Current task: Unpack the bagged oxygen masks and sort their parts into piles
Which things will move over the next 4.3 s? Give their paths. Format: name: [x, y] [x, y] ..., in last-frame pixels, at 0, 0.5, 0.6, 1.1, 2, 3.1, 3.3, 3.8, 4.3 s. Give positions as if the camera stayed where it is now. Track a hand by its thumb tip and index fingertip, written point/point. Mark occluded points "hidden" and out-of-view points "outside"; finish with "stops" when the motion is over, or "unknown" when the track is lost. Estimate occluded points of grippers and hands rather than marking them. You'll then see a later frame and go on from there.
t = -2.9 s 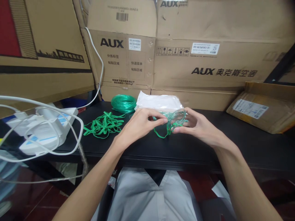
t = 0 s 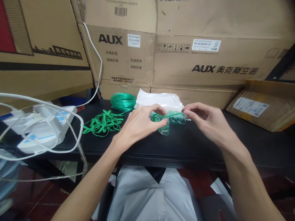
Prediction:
clear oxygen mask with green strap: [163, 125] [161, 126] [160, 126] [158, 130] [168, 115] [187, 105] [201, 100] [188, 124] [181, 131]
left hand: [166, 121]/[165, 115] [163, 121]/[162, 116] [162, 122]/[162, 117] [166, 121]/[161, 122] [166, 110]/[162, 108] [167, 127]/[167, 130] [159, 121]/[158, 123] [148, 115]/[150, 113] [150, 120]/[151, 119]
right hand: [184, 112]/[183, 114] [191, 108]/[190, 110] [192, 108]/[191, 110] [181, 112]/[181, 114] [171, 114]/[174, 107] [188, 106]/[187, 100] [204, 99]/[203, 97] [187, 130]/[183, 121] [177, 132]/[177, 127]

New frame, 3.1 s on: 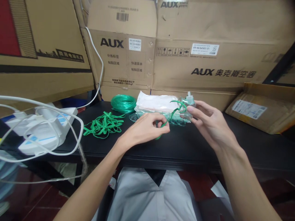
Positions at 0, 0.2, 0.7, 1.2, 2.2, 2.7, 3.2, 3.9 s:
clear oxygen mask with green strap: [186, 108] [201, 102] [188, 126] [181, 133] [179, 131] [179, 131] [179, 131] [188, 131]
coil of green oxygen tubing: hidden hidden hidden hidden [126, 102] [122, 101] [124, 100] [127, 59]
left hand: [168, 129]/[167, 132] [159, 123]/[159, 125] [149, 117]/[150, 115] [150, 122]/[152, 121] [133, 103]/[130, 101] [129, 93]/[127, 96] [132, 100]/[129, 99] [133, 31]/[130, 42]
right hand: [188, 109]/[187, 103] [203, 102]/[202, 100] [187, 133]/[183, 123] [177, 134]/[177, 129] [175, 134]/[174, 127] [174, 133]/[174, 127] [174, 133]/[174, 127] [185, 132]/[183, 128]

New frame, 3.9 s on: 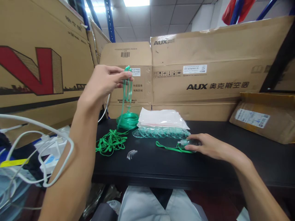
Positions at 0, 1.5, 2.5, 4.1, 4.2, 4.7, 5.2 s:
clear oxygen mask with green strap: [189, 145] [210, 143] hidden [228, 127] [204, 136] [183, 148] [182, 145]
coil of green oxygen tubing: [128, 90] [166, 158] [165, 156] [165, 158] stops
left hand: [131, 73]/[130, 77] [153, 141]/[155, 143] [151, 148]/[156, 149] [166, 158]/[167, 157] [166, 156]/[169, 154] [167, 151]/[168, 150] [168, 148]/[169, 150]
right hand: [185, 146]/[185, 141] [186, 147]/[184, 149] [183, 151]/[178, 152] [220, 133]/[221, 126] [206, 140]/[205, 132] [180, 153]/[176, 144] [176, 150]/[176, 141]

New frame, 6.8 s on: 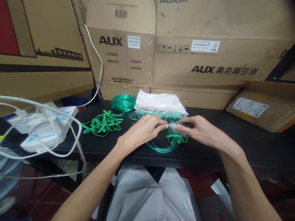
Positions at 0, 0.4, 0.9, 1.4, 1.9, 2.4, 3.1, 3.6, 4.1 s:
clear oxygen mask with green strap: [181, 130] [184, 127] [182, 129] [185, 128] [184, 128] [180, 127] [181, 125] stops
left hand: [168, 127]/[169, 125] [169, 123]/[172, 125] [168, 123]/[169, 124] [167, 122]/[171, 124] [165, 120]/[169, 123] [163, 123]/[166, 127] [168, 124]/[168, 132] [165, 120]/[169, 125] [162, 119]/[169, 124]
right hand: [173, 127]/[177, 132] [179, 125]/[182, 133] [174, 127]/[180, 135] [177, 127]/[183, 138] [176, 126]/[182, 135] [172, 128]/[174, 128] [175, 129]/[171, 119] [174, 127]/[172, 118] [175, 125]/[177, 131]

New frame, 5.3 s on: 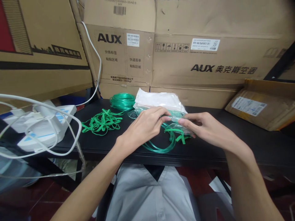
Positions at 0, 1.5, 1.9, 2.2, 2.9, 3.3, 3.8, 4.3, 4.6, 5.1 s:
clear oxygen mask with green strap: [183, 124] [179, 124] [178, 124] [175, 122] [172, 119] [166, 116] [168, 114] stops
left hand: [168, 118]/[171, 118] [163, 117]/[165, 121] [164, 116]/[167, 119] [161, 114]/[164, 116] [174, 126]/[181, 114] [165, 118]/[173, 109] [168, 116]/[173, 113] [166, 111]/[163, 111] [167, 110]/[163, 110] [167, 112]/[167, 111]
right hand: [177, 122]/[186, 133] [172, 123]/[178, 130] [167, 132]/[164, 115] [173, 135]/[167, 113] [180, 122]/[170, 108] [178, 115]/[172, 106] [180, 113]/[172, 104] [176, 114]/[173, 109] [176, 114]/[173, 111] [177, 114]/[172, 112]

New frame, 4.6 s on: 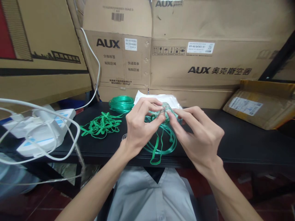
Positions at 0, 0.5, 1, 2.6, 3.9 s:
clear oxygen mask with green strap: [165, 113] [165, 115] [168, 113] [178, 144] [195, 151]
coil of green oxygen tubing: [159, 140] [159, 140] [159, 140] [161, 140] [173, 160]
left hand: [164, 113]/[161, 113] [165, 114]/[165, 113] [170, 124]/[158, 123] [159, 128]/[165, 129] [175, 163]/[176, 162]
right hand: [174, 116]/[171, 114] [175, 116]/[169, 114] [180, 116]/[171, 105] [171, 176]/[159, 178] [191, 154]/[177, 157]

